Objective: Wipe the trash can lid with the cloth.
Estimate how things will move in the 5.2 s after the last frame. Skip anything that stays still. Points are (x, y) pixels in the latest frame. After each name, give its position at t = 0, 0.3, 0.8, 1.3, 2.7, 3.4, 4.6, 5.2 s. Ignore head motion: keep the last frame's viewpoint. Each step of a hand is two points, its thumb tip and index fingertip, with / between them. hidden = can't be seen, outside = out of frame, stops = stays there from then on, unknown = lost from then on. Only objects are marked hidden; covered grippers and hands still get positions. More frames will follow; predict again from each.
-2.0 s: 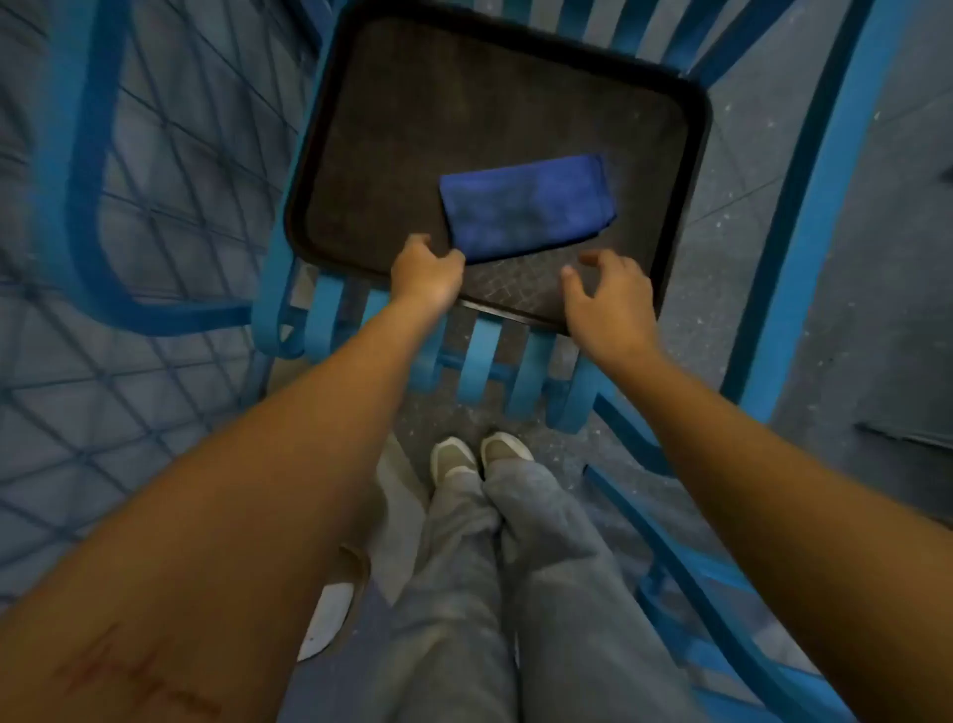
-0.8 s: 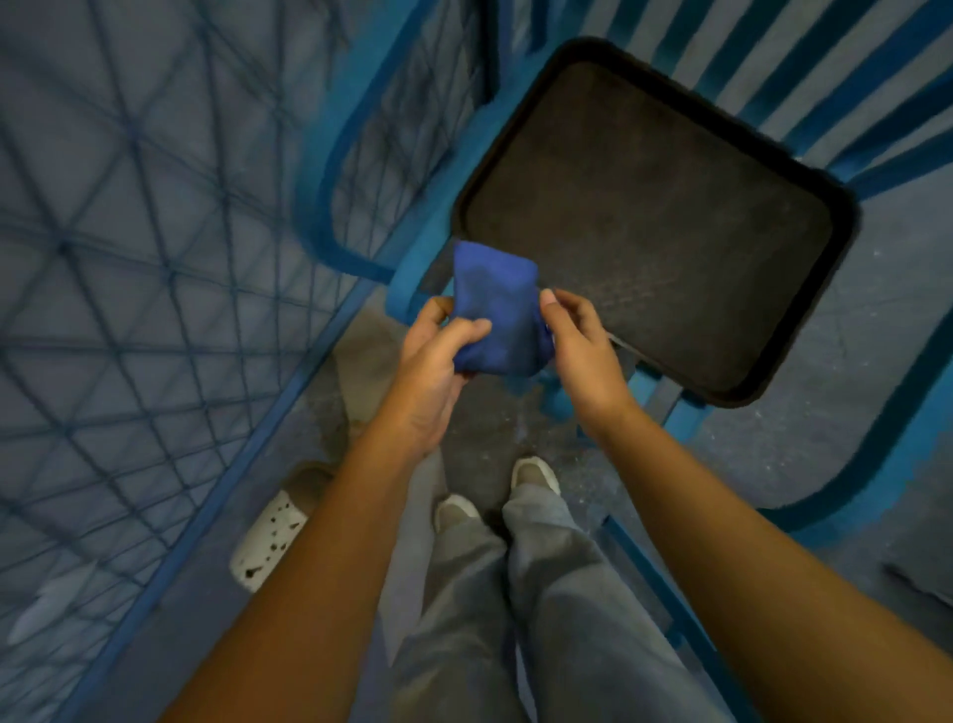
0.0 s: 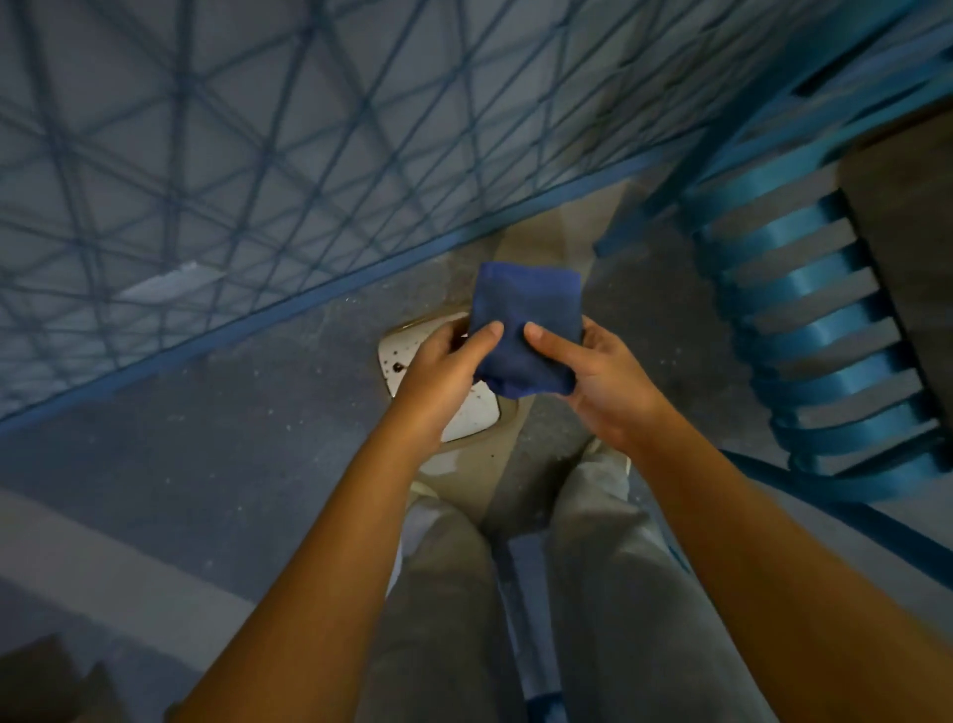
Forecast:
blue cloth: (527, 326) (461, 365) (435, 386) (483, 465) (531, 394) (461, 330) (452, 332) (474, 384)
left hand: (496, 325)/(498, 325) (442, 369)/(451, 373) (430, 388)/(416, 390) (434, 466)/(408, 450) (453, 439)/(438, 410) (464, 387)/(426, 333) stops
right hand: (528, 333)/(515, 319) (480, 349)/(463, 349) (448, 371)/(417, 366) (483, 425)/(451, 446) (520, 370)/(512, 386) (454, 332)/(460, 298) (450, 335)/(455, 308) (478, 401)/(475, 368)

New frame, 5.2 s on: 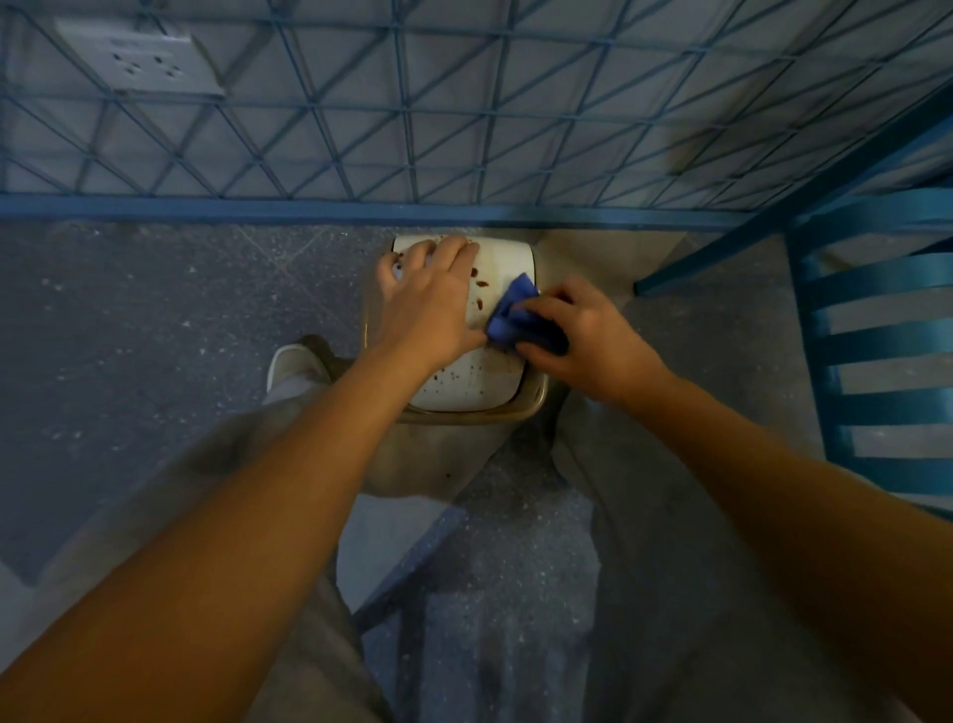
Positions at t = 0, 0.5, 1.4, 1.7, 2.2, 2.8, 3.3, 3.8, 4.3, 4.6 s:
blue cloth: (523, 319) (530, 333) (533, 332) (544, 322) (463, 274) (438, 227) (461, 250) (479, 273) (476, 221) (454, 202)
left hand: (495, 323)/(476, 236) (477, 345)/(475, 236) (477, 346)/(474, 236) (489, 331)/(479, 228) (441, 220)/(497, 248) (454, 217)/(432, 169) (473, 263)/(453, 224) (486, 290)/(473, 256) (488, 227)/(470, 209) (458, 209)/(442, 200)
right hand: (521, 344)/(523, 308) (530, 361)/(532, 330) (538, 364)/(534, 325) (532, 314)/(551, 284) (482, 250)/(460, 271) (508, 307)/(509, 238) (510, 321)/(516, 243) stops

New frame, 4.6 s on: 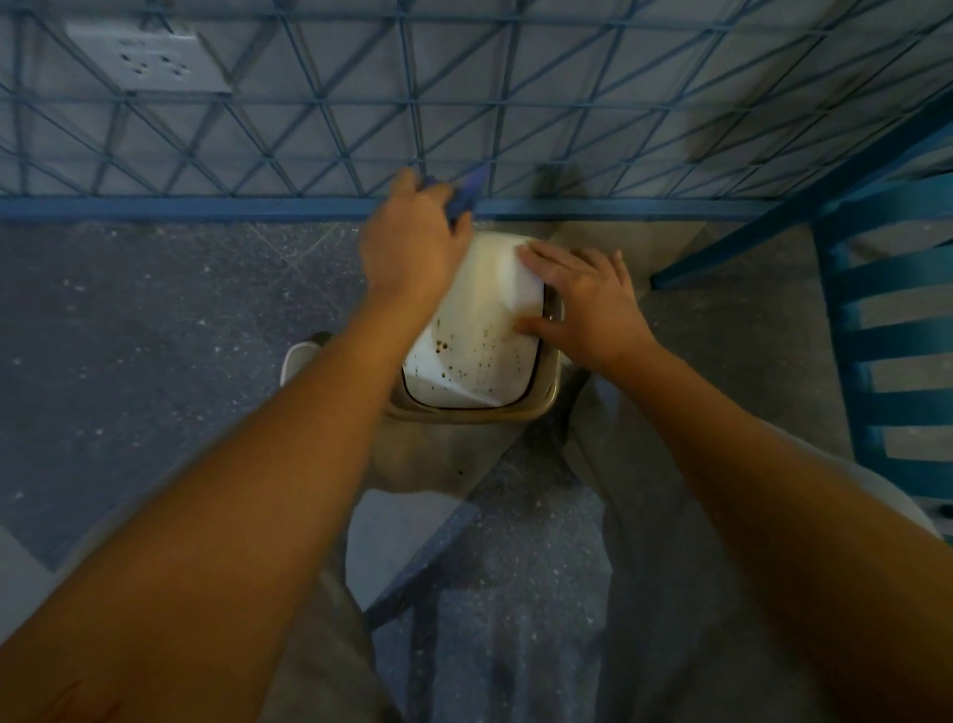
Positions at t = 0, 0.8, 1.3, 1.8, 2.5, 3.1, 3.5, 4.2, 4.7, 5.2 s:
blue cloth: (462, 197) (490, 197) (397, 231) (388, 270) (404, 258) (369, 247) (420, 275) (471, 277) (569, 328) (578, 337)
left hand: (465, 204)/(450, 194) (493, 201)/(481, 192) (408, 235)/(383, 224) (409, 277)/(383, 263) (416, 258)/(399, 250) (377, 235)/(367, 258) (435, 279)/(416, 259) (489, 297)/(458, 231) (553, 330)/(545, 253) (473, 293)/(460, 225)
right hand: (518, 319)/(524, 237) (519, 320)/(522, 238) (519, 318)/(525, 236) (519, 318)/(525, 237) (520, 316)/(523, 235) (518, 318)/(522, 236) (518, 317)/(524, 236) (490, 252)/(481, 242) (526, 286)/(508, 284) (563, 340)/(574, 292)

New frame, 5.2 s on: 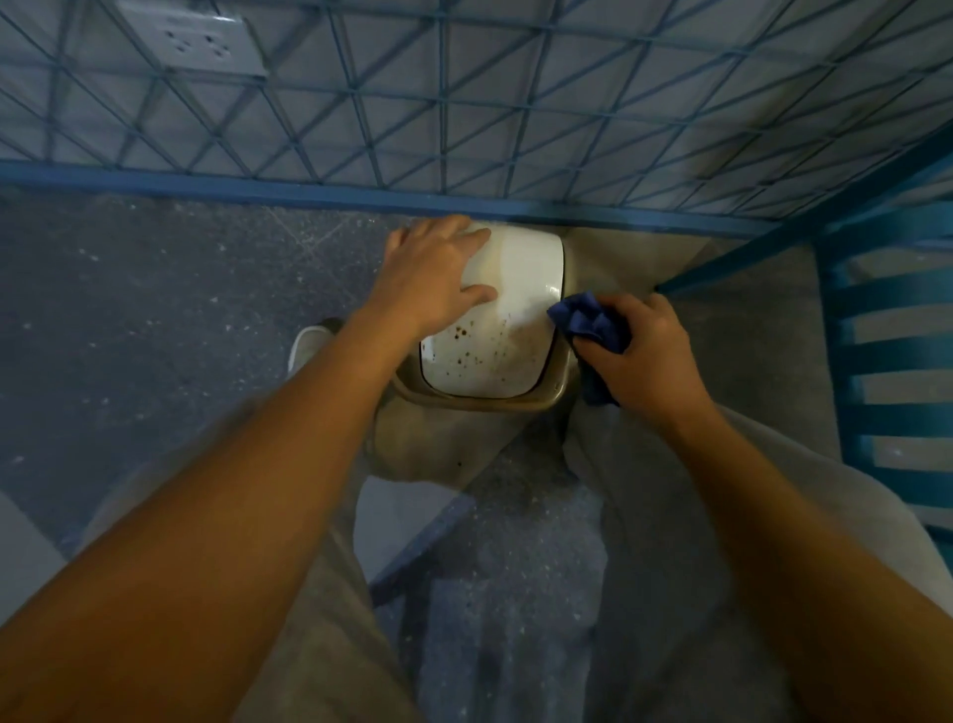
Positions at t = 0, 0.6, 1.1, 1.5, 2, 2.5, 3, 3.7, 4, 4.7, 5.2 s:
blue cloth: (593, 331) (515, 347) (543, 337) (538, 376) (517, 357) (494, 347) (484, 347) (507, 401) (479, 412) (489, 420) (538, 366)
right hand: (579, 332)/(591, 288) (522, 368)/(511, 327) (545, 354)/(539, 315) (539, 386)/(533, 353) (524, 367)/(512, 332) (503, 364)/(492, 320) (498, 365)/(484, 321) (514, 409)/(512, 393) (492, 417)/(487, 399) (502, 424)/(500, 412) (525, 360)/(527, 325)

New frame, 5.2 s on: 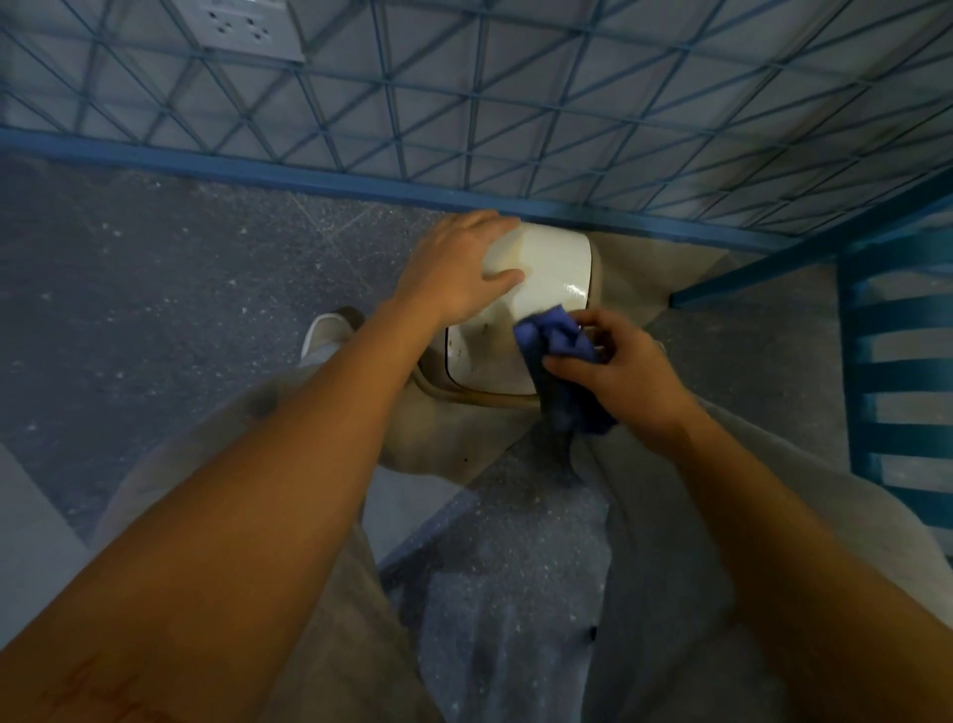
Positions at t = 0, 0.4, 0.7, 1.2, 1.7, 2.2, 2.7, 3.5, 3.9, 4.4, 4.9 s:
blue cloth: (561, 364) (545, 292) (526, 283) (419, 260) (481, 294) (487, 315) (491, 384) (474, 375) (478, 358) (480, 395) (478, 396)
left hand: (522, 269)/(514, 209) (507, 205)/(540, 242) (492, 215)/(560, 254) (403, 217)/(454, 220) (478, 319)/(478, 276) (456, 338)/(477, 315) (447, 415)/(465, 400) (443, 420)/(450, 399) (472, 370)/(463, 348) (487, 379)/(480, 396) (476, 377)/(472, 398)
right hand: (548, 358)/(552, 323) (549, 277)/(536, 257) (534, 269)/(527, 247) (549, 297)/(549, 234) (558, 303)/(555, 232) stops

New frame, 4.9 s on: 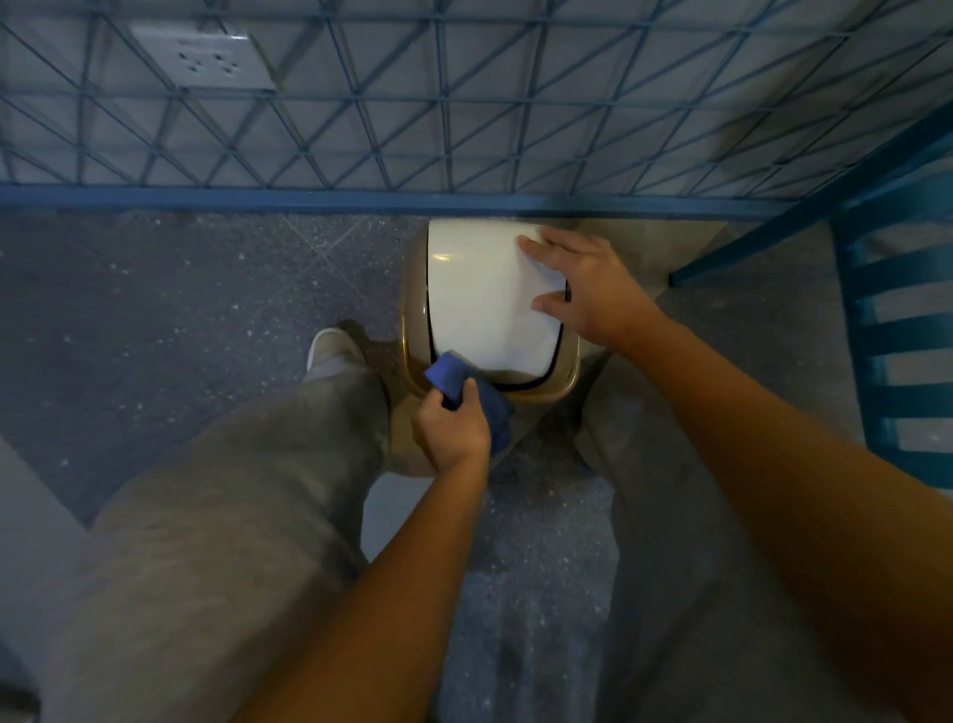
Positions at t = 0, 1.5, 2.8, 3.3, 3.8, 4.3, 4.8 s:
blue cloth: (471, 397) (543, 420) (509, 298) (530, 229) (436, 222) (441, 219) (509, 202)
left hand: (466, 378)/(465, 399) (539, 435)/(535, 419) (498, 271)/(515, 265) (461, 309)/(436, 215) (458, 313)/(433, 223) stops
right hand: (533, 299)/(526, 230) (530, 299)/(526, 229) (494, 265)/(496, 224) (525, 198)/(538, 195) (408, 202)/(435, 204) (428, 192)/(454, 209) (507, 200)/(534, 202)

